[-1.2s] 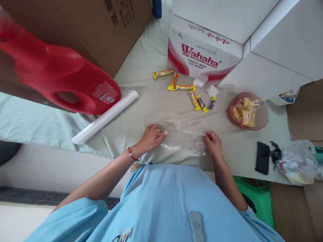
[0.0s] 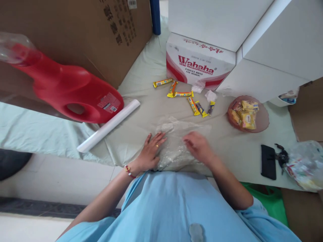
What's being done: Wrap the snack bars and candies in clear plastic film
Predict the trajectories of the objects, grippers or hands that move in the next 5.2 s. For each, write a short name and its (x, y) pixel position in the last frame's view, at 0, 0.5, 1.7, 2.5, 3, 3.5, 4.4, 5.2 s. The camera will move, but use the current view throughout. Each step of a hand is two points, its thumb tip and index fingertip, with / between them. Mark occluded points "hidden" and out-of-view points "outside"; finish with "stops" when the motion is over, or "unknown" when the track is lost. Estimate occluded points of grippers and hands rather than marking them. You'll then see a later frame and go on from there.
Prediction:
clear plastic film sheet: (178, 143) (183, 141) (184, 143) (182, 143) (179, 147) (175, 151) (177, 152) (175, 150)
bunch of yellow snack bars: (193, 105) (193, 105) (193, 104) (180, 95) (187, 129) (174, 140) (178, 140) (177, 141)
left hand: (156, 157)/(168, 139) (170, 143)/(175, 138) (171, 143)/(173, 131) (171, 143)/(172, 131) (170, 142)/(171, 130) (166, 141)/(170, 130) stops
right hand: (188, 143)/(182, 141) (162, 175)/(158, 174) (199, 106)/(200, 106) (188, 98)/(186, 95) (191, 135)/(187, 130) (181, 148)/(179, 136) (183, 135)/(182, 134) (182, 147)/(181, 141)

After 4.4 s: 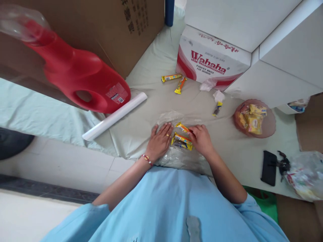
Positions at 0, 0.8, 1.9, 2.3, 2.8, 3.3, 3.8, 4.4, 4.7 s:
clear plastic film sheet: (181, 149) (178, 147) (178, 149) (180, 143) (184, 133) (185, 129) (182, 128) (180, 128) (178, 130)
bunch of yellow snack bars: (182, 138) (180, 139) (175, 137) (182, 139) (182, 139) (182, 139) (177, 137) (185, 140) (184, 139)
left hand: (171, 137)/(174, 126) (171, 137)/(175, 125) (165, 137)/(171, 127) (151, 155)/(161, 149) (157, 142)/(157, 143) (163, 127)/(161, 129) (159, 138)/(163, 132) (177, 147)/(186, 140) (177, 148)/(186, 140)
right hand: (187, 133)/(186, 131) (185, 145)/(185, 139) (175, 145)/(176, 131) (194, 160)/(193, 158) (200, 152)/(199, 154) (202, 135)/(198, 132) (180, 140)/(177, 136) (186, 122)/(187, 113) (186, 126)/(183, 125)

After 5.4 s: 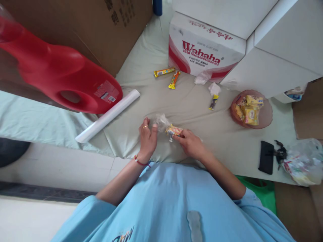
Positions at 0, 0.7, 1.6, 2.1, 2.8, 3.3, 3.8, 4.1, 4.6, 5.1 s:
clear plastic film sheet: (169, 128) (177, 130) (175, 129) (174, 132) (175, 135) (179, 135) (180, 136) (181, 135) (177, 132) (183, 123)
bunch of yellow snack bars: (175, 132) (176, 129) (174, 129) (174, 132) (175, 135) (179, 135) (180, 136) (181, 135) (176, 133) (183, 123)
left hand: (155, 126)/(149, 117) (180, 141)/(183, 132) (177, 143)/(183, 132) (169, 147)/(172, 126) (171, 139)/(173, 130) (176, 135)/(179, 134) (177, 135)/(179, 134) (178, 138)/(181, 136) (174, 137)/(178, 136) (169, 133)/(170, 129)
right hand: (179, 142)/(171, 138) (184, 144)/(180, 140) (182, 128)/(182, 130) (175, 138)/(173, 129) (183, 135)/(177, 132) (181, 138)/(177, 133) (187, 138)/(181, 136) (188, 134)/(184, 133) (177, 142)/(174, 133) (186, 130)/(183, 122)

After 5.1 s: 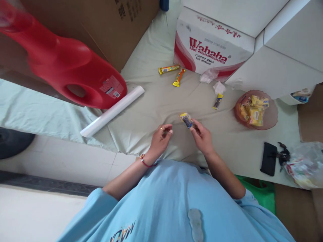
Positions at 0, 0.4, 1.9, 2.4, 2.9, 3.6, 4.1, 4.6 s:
clear plastic film sheet: (187, 121) (185, 130) hidden (268, 113) stops
bunch of yellow snack bars: (187, 121) (185, 130) hidden (268, 113) stops
clear plastic film sheet: (219, 88) (219, 88) (219, 88) (219, 86) (203, 114) (192, 133) (196, 136) (188, 128)
left hand: (173, 131)/(173, 126) (188, 138)/(186, 133) (200, 241)/(209, 219) (158, 145)/(163, 142) (169, 138)/(172, 139) (181, 130)/(176, 135) (178, 134)/(176, 136) (176, 129)/(177, 133)
right hand: (189, 128)/(187, 120) (189, 136)/(185, 130) (268, 108)/(268, 102) (217, 93)/(219, 92) (205, 119)/(205, 118) (204, 132)/(202, 133) (213, 132)/(211, 135) (206, 133)/(206, 137)

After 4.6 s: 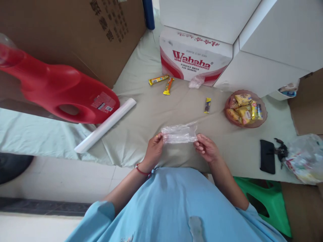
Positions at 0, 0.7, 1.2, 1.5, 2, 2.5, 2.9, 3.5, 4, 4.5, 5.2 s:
clear plastic film sheet: (179, 134) (184, 136) (174, 133) (176, 136) (175, 136) (177, 138) (183, 135) (182, 128) (172, 129) (179, 140) (183, 137)
left hand: (168, 136)/(170, 139) (179, 154)/(180, 145) (166, 138)/(165, 142) (171, 143)/(169, 142) (169, 141)/(168, 144) (168, 144)/(163, 144) (162, 141)/(157, 140) (153, 126)/(150, 121) (179, 136)/(176, 138) (166, 131)/(168, 138) (163, 141)/(167, 138)
right hand: (198, 137)/(199, 140) (182, 139)/(186, 142) (195, 138)/(197, 139) (185, 141)/(187, 139) (176, 147)/(178, 148) (191, 139)/(193, 142) (207, 138)/(207, 140) (201, 123)/(201, 124) (179, 155)/(176, 151) (194, 132)/(193, 134) (199, 129)/(204, 122)

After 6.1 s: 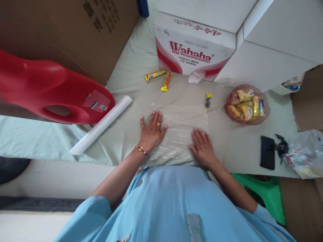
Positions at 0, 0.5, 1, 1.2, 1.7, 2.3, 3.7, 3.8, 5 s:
clear plastic film sheet: (179, 133) (180, 132) (179, 137) (178, 137) (175, 135) (174, 137) (174, 139) (172, 139) (176, 129)
dark candy with yellow ends: (208, 101) (208, 101) (208, 100) (206, 100) hidden hidden (178, 133) (172, 133) (179, 138)
orange and yellow snack bar: (167, 81) (167, 81) (167, 81) (167, 81) (164, 84) (154, 79) (175, 129) (171, 131) (178, 134)
yellow snack bar: (155, 75) (155, 75) (155, 75) (155, 75) (155, 75) (152, 76) (175, 127) (171, 129) (176, 130)
left hand: (165, 127)/(162, 113) (165, 126)/(161, 113) (164, 127)/(162, 114) (164, 127)/(162, 114) (163, 127)/(162, 115) (164, 127)/(162, 115) (164, 128)/(162, 113) (163, 128)/(161, 114) (151, 138)/(152, 140)
right hand: (189, 147)/(189, 133) (173, 158)/(165, 152) (203, 102)/(208, 100) (205, 105)/(209, 105) (169, 78)/(165, 79) (159, 86)/(159, 78) (182, 135)/(182, 129) (176, 137)/(175, 128) (198, 141)/(195, 143)

